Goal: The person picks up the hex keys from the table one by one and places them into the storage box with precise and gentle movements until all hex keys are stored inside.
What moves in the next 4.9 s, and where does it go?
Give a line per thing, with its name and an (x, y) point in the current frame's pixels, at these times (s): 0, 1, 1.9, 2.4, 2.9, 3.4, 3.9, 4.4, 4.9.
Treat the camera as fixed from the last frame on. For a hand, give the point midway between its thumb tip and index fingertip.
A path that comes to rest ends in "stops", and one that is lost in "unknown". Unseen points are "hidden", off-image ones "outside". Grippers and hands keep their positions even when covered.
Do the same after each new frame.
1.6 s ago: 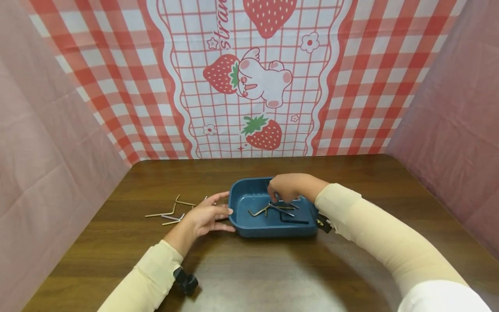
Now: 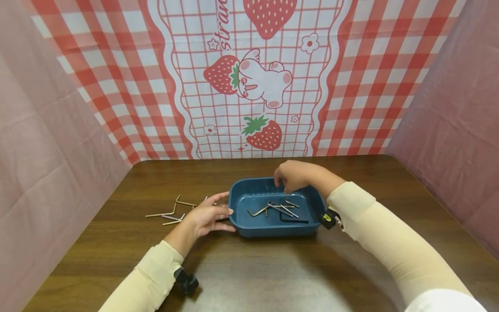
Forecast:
left hand: (236, 202) (236, 204) (220, 196) (210, 198) (205, 204) (194, 208) (179, 210) (179, 218) (178, 222)
right hand: (287, 188) (306, 186) (324, 188) (330, 196) (328, 204) stops

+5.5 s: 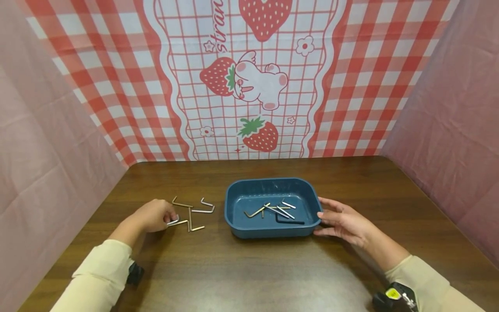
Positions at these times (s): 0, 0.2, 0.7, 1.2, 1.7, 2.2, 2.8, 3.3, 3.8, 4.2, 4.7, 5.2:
small silver hex key: (172, 222) (171, 221) (172, 213) (188, 206) (207, 200) (224, 198) (246, 204) (258, 212) (264, 213) stops
left hand: (175, 222) (174, 220) (176, 214) (184, 207) (203, 201) (224, 198) (249, 201) (265, 209) (272, 208) (271, 209) (265, 203) (260, 203)

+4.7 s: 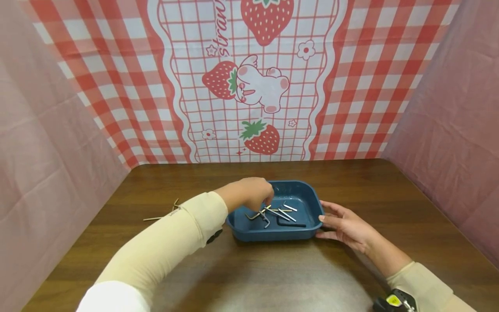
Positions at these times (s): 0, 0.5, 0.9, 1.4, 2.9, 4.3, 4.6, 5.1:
pale gold hex key: hidden hidden hidden hidden (182, 225) (181, 224) (183, 220) (189, 212)
left hand: (266, 205) (261, 205) (251, 205) (236, 210) (186, 228) (180, 226) (185, 220) (191, 211)

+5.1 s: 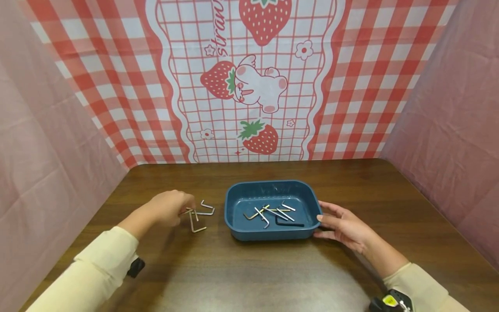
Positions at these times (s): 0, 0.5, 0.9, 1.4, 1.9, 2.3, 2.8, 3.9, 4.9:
pale gold hex key: (188, 211) (197, 202) (213, 197) (236, 199) (253, 203) (270, 206) (275, 211) (275, 216) (275, 216)
left hand: (190, 211) (201, 201) (218, 199) (239, 200) (256, 202) (272, 206) (278, 209) (279, 208) (265, 205)

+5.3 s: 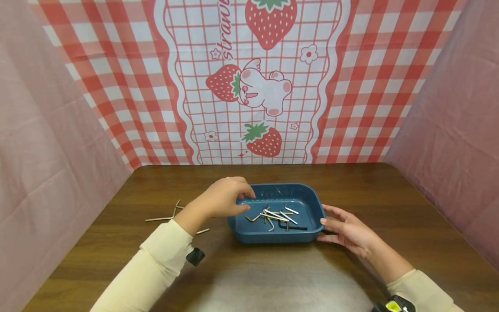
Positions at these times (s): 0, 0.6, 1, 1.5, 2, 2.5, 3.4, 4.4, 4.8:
long brass hex key: (160, 219) (160, 219) (160, 219) (160, 219) (160, 219) (169, 217) (174, 217) (198, 210) (208, 208)
left hand: (256, 203) (230, 204) (212, 207) (190, 211) (178, 211) (174, 218) (179, 218) (202, 211) (214, 210)

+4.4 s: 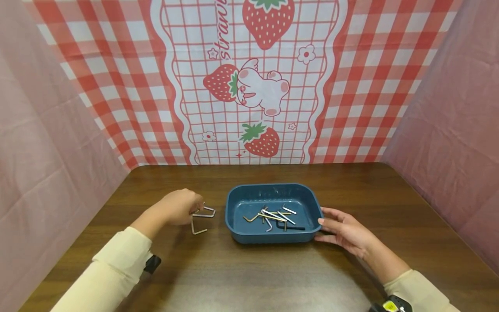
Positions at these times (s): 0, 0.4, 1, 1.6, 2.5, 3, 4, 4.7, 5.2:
long brass hex key: (195, 211) (205, 208) (224, 205) (245, 203) (260, 213) (257, 218) (254, 226) stops
left hand: (200, 211) (212, 210) (232, 205) (251, 203) (272, 210) (269, 214) (274, 205) (263, 202) (245, 205)

